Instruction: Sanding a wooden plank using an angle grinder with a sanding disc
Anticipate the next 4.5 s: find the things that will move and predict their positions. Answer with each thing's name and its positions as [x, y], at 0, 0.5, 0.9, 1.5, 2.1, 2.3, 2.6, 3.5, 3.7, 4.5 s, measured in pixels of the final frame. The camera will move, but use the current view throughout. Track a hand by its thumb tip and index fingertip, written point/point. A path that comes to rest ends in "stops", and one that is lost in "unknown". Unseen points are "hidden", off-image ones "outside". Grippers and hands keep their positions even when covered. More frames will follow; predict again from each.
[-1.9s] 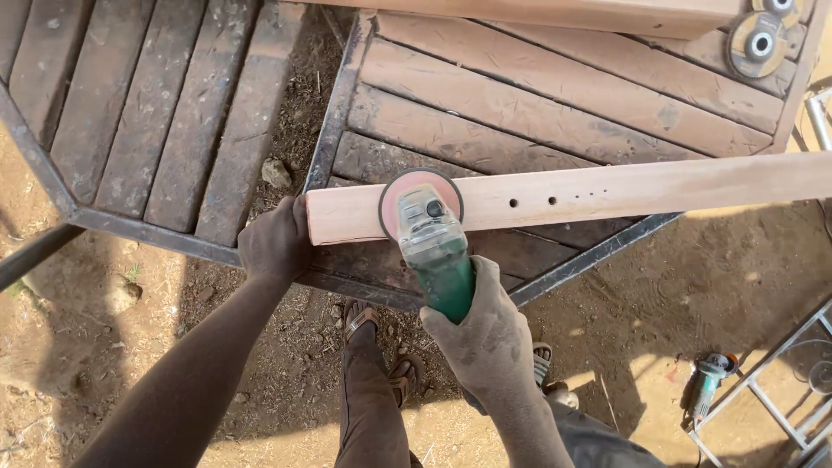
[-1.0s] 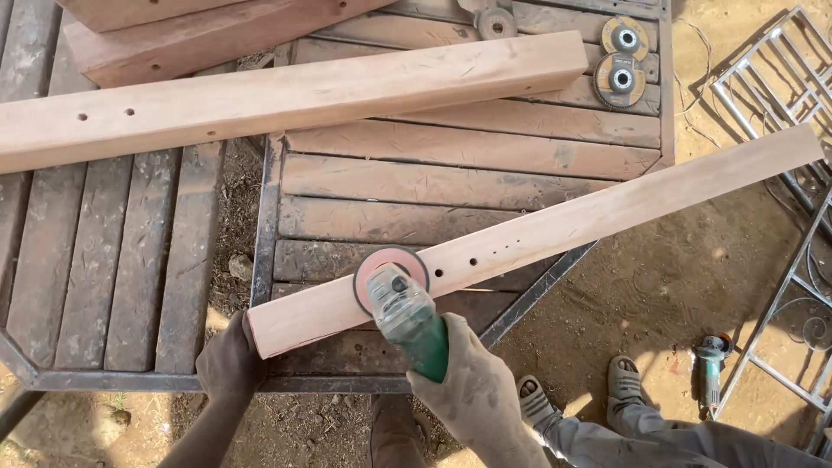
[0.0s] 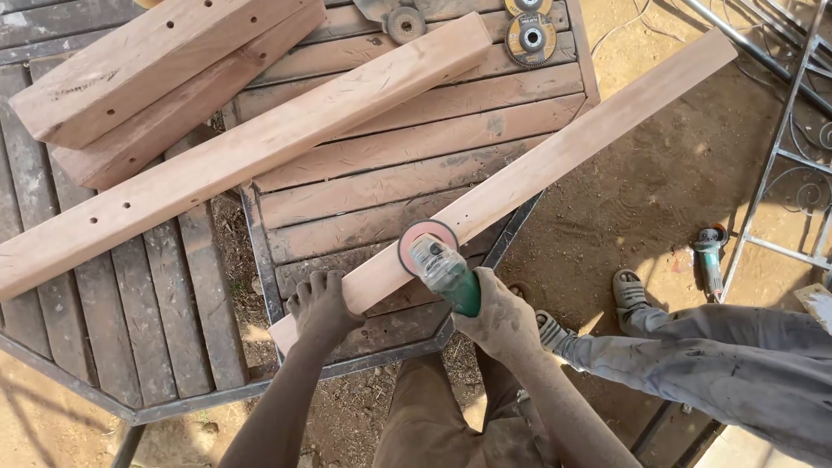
green angle grinder with sanding disc: [451, 278] [556, 244] [465, 284] [615, 188] [586, 213] [606, 209] [467, 251] [639, 146] [557, 181] [715, 117]
long wooden plank with drilled holes: [504, 191] [514, 184] [512, 186] [497, 194] [441, 221] [436, 223] [442, 219] [429, 232] [435, 223] [443, 218]
left hand: [370, 322]/[340, 278] [370, 320]/[338, 279] [368, 320]/[338, 279] [440, 260]/[424, 215] [365, 287]/[350, 248] [365, 285]/[350, 249] [362, 276]/[350, 248] [360, 284]/[349, 252] [388, 271]/[367, 227] [463, 225]/[432, 217]
right hand: [453, 313]/[478, 274] [539, 272]/[574, 250] [475, 318]/[493, 276] [600, 211]/[635, 191] [573, 245]/[606, 221] [584, 230]/[622, 215] [474, 286]/[494, 249] [623, 173]/[657, 153] [572, 215]/[584, 176] [699, 142]/[733, 121]

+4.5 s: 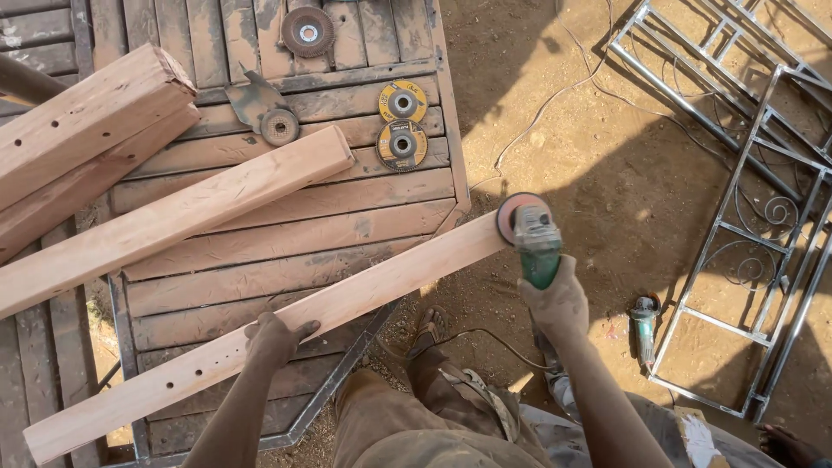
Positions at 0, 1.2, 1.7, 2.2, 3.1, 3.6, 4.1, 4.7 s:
green angle grinder with sanding disc: [537, 257] [413, 333] [556, 283] [289, 397] [379, 343] [572, 274] [495, 287] [566, 271]
long wooden plank with drilled holes: [289, 325] [304, 319] [294, 322] [282, 328] [257, 351] [284, 337] [292, 329] [293, 333]
left hand: [303, 335]/[283, 320] [285, 321]/[276, 291] [317, 322]/[266, 324] [196, 395]/[179, 383] [305, 393]/[300, 348] [346, 374]/[326, 324] [348, 364]/[327, 320] [353, 362]/[327, 321]
right hand: [520, 281]/[553, 264] [426, 370]/[441, 324] [531, 303]/[571, 289] [296, 440]/[317, 390] [377, 382]/[408, 345] [558, 288]/[591, 275] [503, 322]/[522, 285] [552, 295]/[584, 273]

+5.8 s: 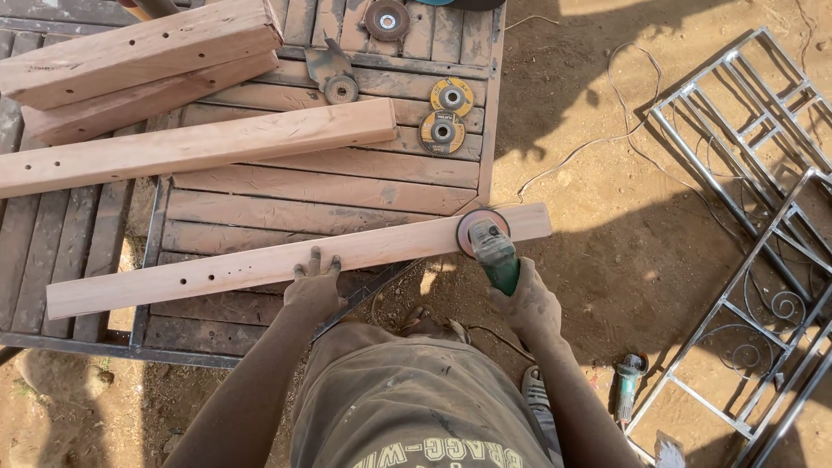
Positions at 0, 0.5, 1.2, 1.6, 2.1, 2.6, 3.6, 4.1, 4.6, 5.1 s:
green angle grinder with sanding disc: [498, 260] [579, 260] [278, 292] [342, 306] [158, 313] [257, 295] [303, 303] [369, 400] [354, 388] [237, 331]
long wooden plank with drilled holes: [302, 259] [297, 261] [285, 255] [313, 259] [317, 257] [299, 258] [230, 267] [309, 258] [301, 229] [295, 228]
left hand: [349, 303]/[335, 261] [343, 302]/[333, 261] [186, 309]/[179, 277] [86, 314]/[53, 297] [82, 317]/[81, 307] [56, 318]/[78, 313] [17, 316]/[25, 317] [237, 297]/[245, 252] [212, 249]/[231, 227] [43, 275]/[69, 274]
right hand: [497, 292]/[522, 265] [555, 270]/[595, 269] [279, 326]/[305, 285] [322, 318]/[358, 313] [154, 351]/[184, 309] [238, 324]/[275, 300] [282, 320]/[320, 320] [350, 400]/[367, 410] [335, 387]/[355, 388] [218, 340]/[235, 338]

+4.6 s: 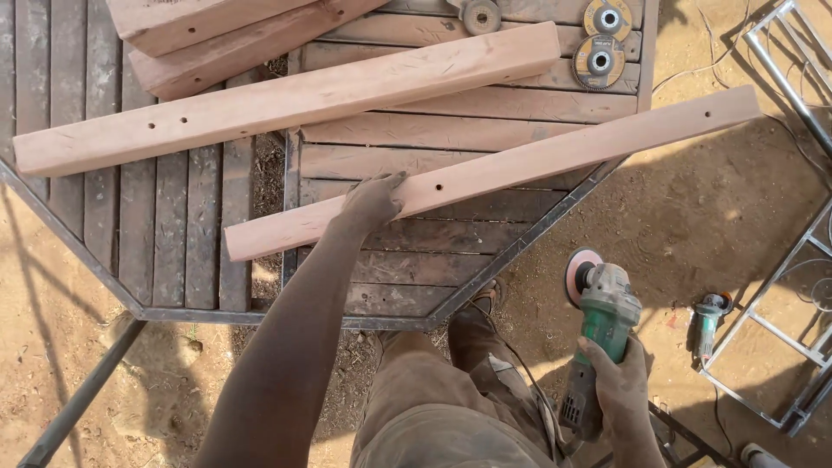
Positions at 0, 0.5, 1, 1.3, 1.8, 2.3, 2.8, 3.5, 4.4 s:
green angle grinder with sanding disc: [601, 334] [477, 284] [385, 262] [282, 304] [425, 264] [343, 300] [353, 290] [268, 303] [484, 253]
long wooden plank with drilled holes: [494, 173] [488, 173] [448, 199] [448, 197] [448, 198] [450, 199] [436, 206] [434, 208] [455, 192]
left hand: [399, 201]/[405, 176] [217, 239]/[231, 237] [199, 293]/[254, 275] [186, 301]/[251, 278] [198, 293]/[257, 276] [194, 300]/[256, 280] [196, 302]/[258, 282] [198, 305]/[258, 281] [263, 284]/[262, 278]
right hand: [581, 334]/[594, 334] [460, 295]/[469, 292] [363, 292]/[403, 271] [293, 340]/[312, 302] [403, 295]/[438, 277] [339, 335]/[366, 304] [345, 326]/[373, 300] [269, 336]/[295, 303] [457, 270]/[495, 266]

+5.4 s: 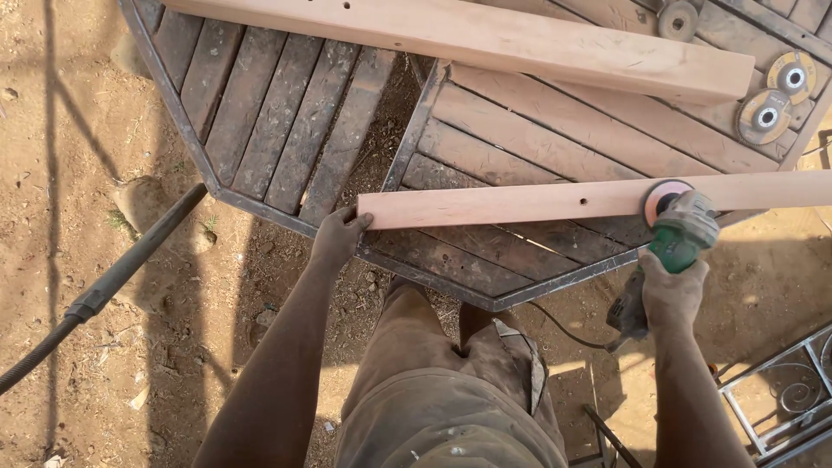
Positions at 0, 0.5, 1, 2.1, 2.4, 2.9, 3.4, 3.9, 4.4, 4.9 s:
green angle grinder with sanding disc: [675, 247] [592, 240] [599, 247] [516, 225] [693, 233] [541, 213] [749, 220] [816, 242] [741, 242] [827, 252]
long wooden plank with drilled holes: [630, 198] [645, 195] [609, 196] [514, 191] [514, 193] [514, 191] [529, 185] stops
left hand: [370, 217]/[363, 214] [435, 231]/[441, 177] [478, 230]/[485, 189] [377, 212]/[378, 177] [375, 202]/[378, 174] [378, 201]/[378, 175] [572, 197]/[525, 180] stops
right hand: [638, 252]/[672, 264] [575, 268]/[617, 254] [580, 278]/[621, 264] [512, 261]/[543, 238] [656, 238]/[696, 250] [539, 245]/[568, 224] [729, 241]/[766, 238] [785, 253]/[823, 255] [732, 279]/[759, 257] [798, 267]/[829, 269]

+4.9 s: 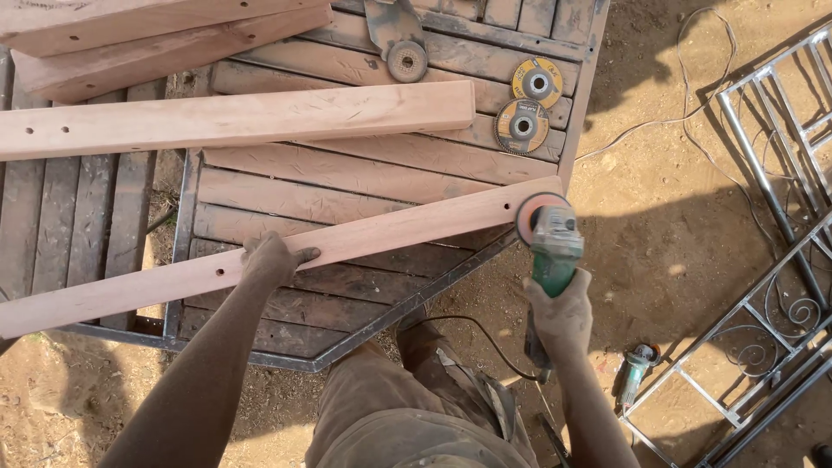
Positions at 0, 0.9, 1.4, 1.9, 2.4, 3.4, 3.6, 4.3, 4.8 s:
green angle grinder with sanding disc: [553, 261] [523, 258] [572, 234] [470, 246] [562, 254] [605, 349] [591, 350] [424, 292] [208, 309]
long wooden plank with drilled holes: [278, 256] [282, 258] [279, 258] [274, 257] [274, 258] [452, 234] [444, 215] [447, 215] [358, 239]
left hand: [321, 252]/[275, 244] [313, 248]/[280, 238] [320, 251]/[275, 244] [320, 251]/[272, 246] [319, 250]/[274, 246] [478, 242]/[481, 205] [432, 215]/[441, 198] [186, 288]/[172, 274] [100, 308]/[170, 289]
right hand: [526, 282]/[564, 276] [500, 287]/[534, 274] [547, 255]/[582, 249] [462, 282]/[494, 255] [541, 279]/[578, 268] [589, 347]/[601, 350] [571, 353]/[584, 354] [401, 321]/[443, 307] [203, 349]/[235, 313]

